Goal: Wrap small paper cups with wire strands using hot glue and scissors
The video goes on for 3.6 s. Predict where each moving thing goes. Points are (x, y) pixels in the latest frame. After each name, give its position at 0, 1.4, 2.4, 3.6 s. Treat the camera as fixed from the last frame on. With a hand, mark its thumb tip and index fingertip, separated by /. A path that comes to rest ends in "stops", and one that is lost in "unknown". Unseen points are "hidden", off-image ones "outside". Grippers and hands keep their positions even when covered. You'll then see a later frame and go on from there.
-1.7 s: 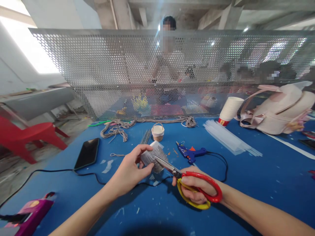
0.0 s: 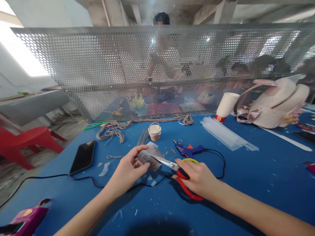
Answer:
paper cup wrapped in gray strands and white mesh: (151, 157) (149, 155) (157, 160) (158, 155)
scissors with red and yellow handles: (181, 172) (189, 174) (190, 183) (190, 166)
left hand: (149, 162)/(149, 149) (148, 160)/(145, 150) (150, 159)/(152, 156) (151, 158)/(148, 148)
right hand: (175, 175)/(175, 162) (184, 177)/(181, 165) (189, 189)/(180, 172) (182, 169)/(179, 161)

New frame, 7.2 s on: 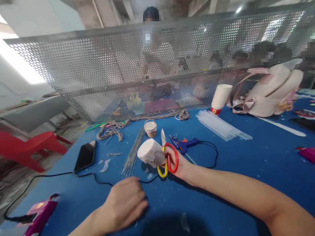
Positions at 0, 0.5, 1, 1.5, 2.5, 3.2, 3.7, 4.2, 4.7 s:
paper cup wrapped in gray strands and white mesh: (151, 153) (149, 159) (139, 152) (130, 155) (134, 167) (137, 163) (138, 157) stops
scissors with red and yellow handles: (166, 155) (164, 155) (163, 156) (166, 160) (172, 173) stops
left hand: (138, 192)/(144, 193) (144, 156)/(144, 162) (132, 153)/(131, 158) (126, 149)/(127, 155) (131, 159)/(137, 156) (132, 158)/(137, 156) (130, 159)/(137, 155) (131, 161)/(139, 157) (130, 164)/(139, 157)
right hand: (160, 151)/(163, 151) (159, 160)/(159, 147) (154, 159)/(158, 148) (156, 166)/(157, 155) (165, 187)/(164, 178) (164, 186)/(162, 177) (163, 186)/(160, 174) stops

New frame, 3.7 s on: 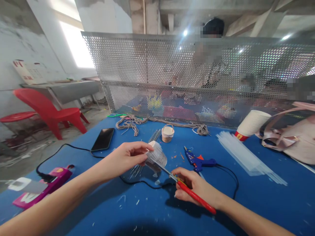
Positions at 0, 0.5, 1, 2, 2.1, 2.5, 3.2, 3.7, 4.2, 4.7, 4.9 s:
paper cup wrapped in gray strands and white mesh: (156, 157) (157, 157) (157, 157) (154, 151) (154, 150) (157, 153) (159, 161) (161, 155) (160, 160) (161, 158) (161, 154)
scissors with red and yellow handles: (183, 186) (183, 185) (183, 186) (182, 183) (182, 182) (182, 182) (183, 162) (184, 159) (184, 160) (186, 158) (188, 157)
left hand: (148, 156)/(154, 154) (149, 159)/(155, 156) (147, 161)/(156, 157) (140, 159)/(151, 147) (140, 159)/(150, 147) (147, 153)/(152, 146) (149, 165)/(151, 169) (152, 163)/(158, 160) (157, 165)/(154, 167) (156, 165)/(153, 168) (156, 164)/(160, 162)
right hand: (173, 197)/(170, 183) (173, 198)/(169, 180) (174, 198)/(170, 182) (172, 195)/(170, 176) (172, 194)/(170, 176) (172, 193)/(171, 177) (169, 160)/(172, 151) (167, 159)/(175, 148) (165, 163)/(171, 152) (167, 161)/(173, 149) (168, 159)/(175, 145)

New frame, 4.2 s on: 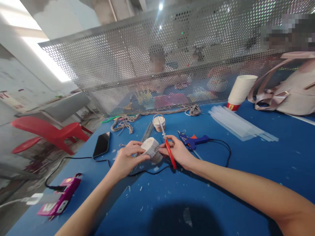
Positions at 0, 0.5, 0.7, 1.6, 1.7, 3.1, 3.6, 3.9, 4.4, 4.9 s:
paper cup wrapped in gray strands and white mesh: (152, 150) (152, 149) (152, 145) (133, 146) (134, 147) (138, 149) (145, 145) (144, 145) (143, 160) (145, 160)
scissors with red and yellow handles: (167, 146) (169, 143) (170, 141) (174, 153) (174, 153) (170, 157) stops
left hand: (150, 155)/(148, 158) (149, 156)/(147, 159) (149, 155)/(152, 152) (126, 151)/(129, 149) (128, 151)/(130, 150) (131, 155)/(133, 148) (125, 146)/(133, 144) (137, 152)/(139, 153) (133, 158)/(134, 163) (137, 157)/(140, 158)
right hand: (156, 152)/(163, 140) (157, 149)/(164, 137) (158, 147)/(165, 133) (177, 156)/(173, 152) (172, 154)/(169, 150) (147, 152)/(146, 141) (146, 156)/(147, 143) (149, 158)/(145, 141) (148, 144)/(144, 144) (148, 163)/(144, 155)

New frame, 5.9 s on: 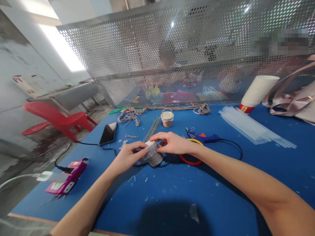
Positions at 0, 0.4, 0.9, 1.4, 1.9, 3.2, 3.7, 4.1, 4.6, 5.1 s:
paper cup wrapped in gray strands and white mesh: (153, 153) (152, 155) (153, 161) (157, 169) (158, 171) (156, 172) (155, 170) (154, 169) (153, 165) (151, 153)
left hand: (149, 150)/(149, 153) (149, 149)/(149, 152) (145, 157)/(152, 150) (154, 167)/(160, 155) (155, 169)/(163, 158) (155, 173)/(162, 160) (153, 170)/(160, 158) (154, 171)/(161, 157) (155, 166)/(158, 155) (150, 158)/(151, 149)
right hand: (158, 151)/(148, 143) (155, 153)/(148, 143) (155, 155)/(155, 158) (160, 162)/(158, 164) (160, 163)/(158, 166) (160, 165)/(164, 169) (160, 162)/(158, 165) (159, 164)/(162, 170) (158, 162)/(157, 164) (160, 153)/(156, 154)

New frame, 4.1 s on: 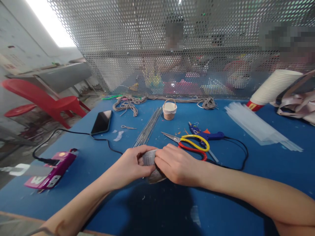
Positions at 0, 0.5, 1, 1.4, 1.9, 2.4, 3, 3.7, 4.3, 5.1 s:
paper cup wrapped in gray strands and white mesh: (153, 166) (152, 162) (150, 149) (146, 138) (148, 137) (149, 137) (151, 137) (151, 140) stops
left hand: (153, 168)/(160, 153) (153, 164)/(157, 150) (148, 154)/(150, 144) (146, 150)/(145, 141) (147, 151)/(149, 143) (145, 152)/(151, 143) (145, 146)/(151, 143) (148, 149)/(150, 152) (149, 150)/(152, 151) (148, 148)/(148, 154)
right hand: (159, 162)/(161, 167) (158, 160)/(156, 161) (162, 150)/(157, 151) (158, 147)/(155, 146) (156, 143)/(159, 140) (158, 142)/(161, 140) (160, 144)/(161, 146) (158, 149)/(160, 150) (159, 152)/(162, 154) (158, 152)/(163, 154)

